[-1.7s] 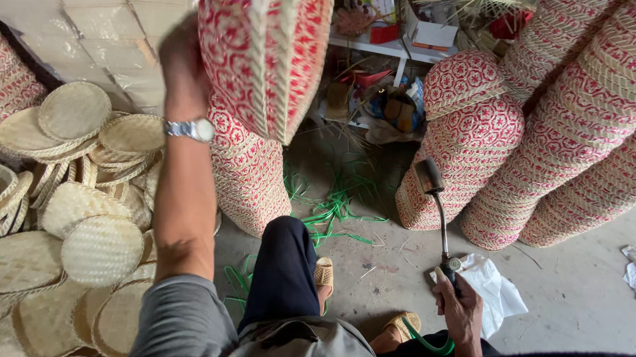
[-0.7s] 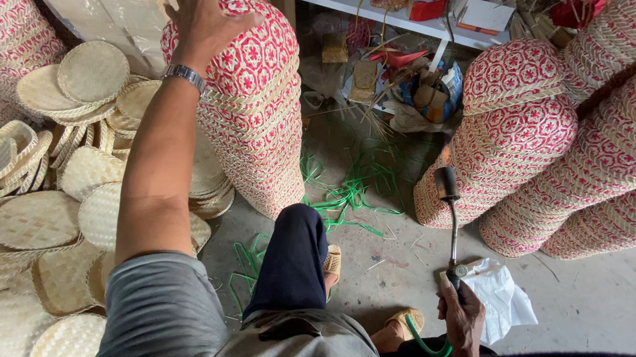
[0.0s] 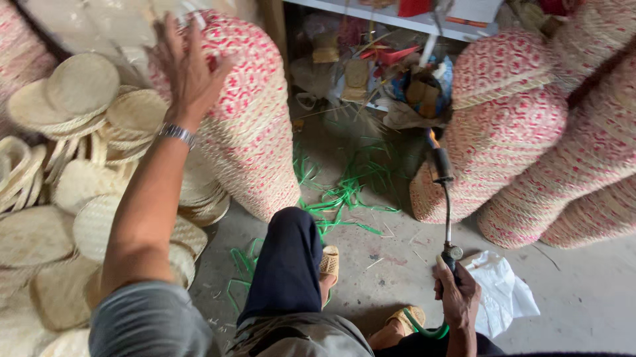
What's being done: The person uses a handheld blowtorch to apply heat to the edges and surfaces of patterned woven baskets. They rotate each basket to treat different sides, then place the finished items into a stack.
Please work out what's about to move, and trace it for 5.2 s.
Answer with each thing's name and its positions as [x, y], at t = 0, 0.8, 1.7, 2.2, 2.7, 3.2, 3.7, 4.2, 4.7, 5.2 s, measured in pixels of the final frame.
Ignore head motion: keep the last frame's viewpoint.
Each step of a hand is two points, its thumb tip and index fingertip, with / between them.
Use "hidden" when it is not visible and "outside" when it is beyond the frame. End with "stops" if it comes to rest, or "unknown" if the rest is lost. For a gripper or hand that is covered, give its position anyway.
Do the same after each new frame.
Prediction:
gas blowtorch with green hose: [448, 223] [543, 259] [534, 251] [526, 246] [509, 234] [431, 220] [428, 215] [428, 196] [435, 170] [443, 170]
red patterned woven basket with loop: [221, 67] hidden hidden hidden [208, 77] stops
red patterned woven basket with loop: [501, 65] [501, 65] [498, 53] [558, 6] [481, 20] [367, 51] [345, 76] [341, 146] [350, 169] [354, 188]
red patterned square woven basket: hidden hidden hidden hidden hidden [355, 57] [337, 78] [338, 147] [349, 171] [354, 190]
left hand: [236, 63]/[196, 17] [420, 90]/[414, 107] [426, 62]/[433, 64] [475, 13]/[477, 9] [425, 32]/[419, 15] [370, 141]/[370, 126] [345, 158]/[347, 146] [330, 208]/[332, 206] [339, 230]/[342, 223] [363, 252]/[366, 223]
right hand: [442, 261]/[436, 273] [508, 283]/[499, 281] [504, 279]/[493, 280] [500, 274]/[487, 282] [485, 266]/[473, 276] [422, 255]/[415, 270] [418, 247]/[412, 262] [419, 229]/[413, 244] [398, 203]/[406, 216] [405, 201]/[410, 212]

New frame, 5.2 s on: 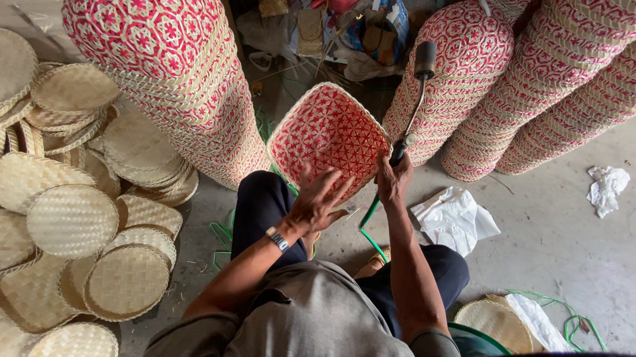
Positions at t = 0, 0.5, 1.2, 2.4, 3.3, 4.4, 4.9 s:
gas blowtorch with green hose: [413, 114] [389, 110] [366, 127] [404, 178] [425, 179] [434, 181] [428, 182]
red patterned woven basket with loop: [328, 141] [315, 150] [327, 146] [322, 126] [311, 136] [311, 102] [312, 87]
red patterned square woven basket: [329, 144] [316, 152] [348, 142] [381, 212] stops
left hand: [345, 206]/[344, 177] [347, 201]/[348, 181] [339, 157]/[341, 162] [298, 112]/[286, 123] [272, 101]/[261, 118] [257, 102]/[280, 93] [265, 103]/[286, 93]
right hand: [380, 150]/[386, 161] [363, 153]/[375, 164] [350, 170]/[372, 168] [425, 212]/[429, 233] [453, 212]/[458, 234] [455, 214]/[459, 240] [442, 218]/[442, 234]

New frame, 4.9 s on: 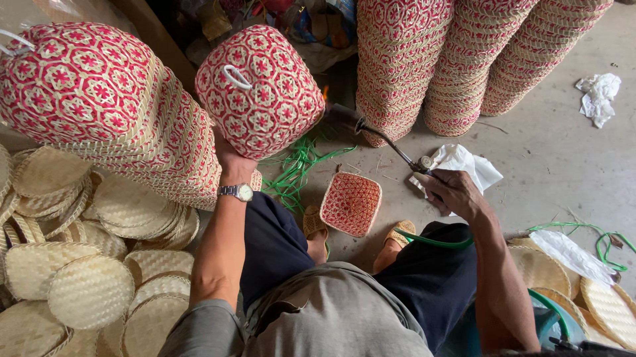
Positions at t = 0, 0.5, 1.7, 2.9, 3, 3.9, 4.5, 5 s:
gas blowtorch with green hose: [396, 150] [375, 156] [387, 140] [371, 146] [355, 148] [408, 145] [389, 135] [397, 133]
red patterned woven basket with loop: [258, 91] [265, 97] [286, 118] [280, 116] [281, 117] [286, 107] [284, 114] [271, 101]
left hand: [217, 121]/[235, 105] [224, 130]/[236, 117] [246, 120]/[244, 142] [257, 131]/[262, 129] [263, 131]/[267, 130] [228, 118]/[237, 114] [292, 144]/[287, 150] [293, 160]/[294, 151]
right hand: [420, 181]/[425, 196] [397, 186]/[407, 202] [419, 165]/[427, 184] [392, 178]/[403, 193] [386, 179]/[395, 190] [432, 172]/[433, 192] [415, 166]/[425, 183] [418, 163]/[430, 180]

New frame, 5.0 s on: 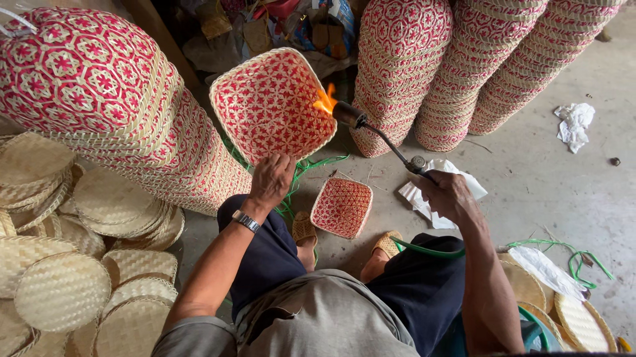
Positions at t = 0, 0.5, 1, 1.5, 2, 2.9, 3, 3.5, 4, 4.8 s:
gas blowtorch with green hose: [394, 148] [353, 123] [374, 100] [334, 101] [302, 162] [314, 154] [318, 146] [327, 144] [302, 169] [328, 115]
red patterned woven basket with loop: [272, 107] [310, 129] [311, 151] [306, 181] [290, 142] [272, 143] [269, 140] [259, 136] [250, 123] [272, 139]
left hand: [290, 167]/[291, 158] [315, 192]/[318, 183] [342, 199]/[342, 172] [257, 179]/[259, 174] [266, 178]/[264, 167] [268, 179]/[265, 173] [267, 179]/[262, 173] [260, 176]/[258, 167] [254, 168]/[243, 165] [291, 183]/[291, 185]
right hand: [412, 178]/[423, 195] [373, 158]/[383, 163] [363, 145]/[376, 151] [345, 142]/[355, 140] [324, 188]/[324, 182] [329, 184]/[340, 186] [331, 183]/[341, 185] [341, 181]/[351, 184] [325, 189]/[335, 190] [322, 161]/[339, 164]

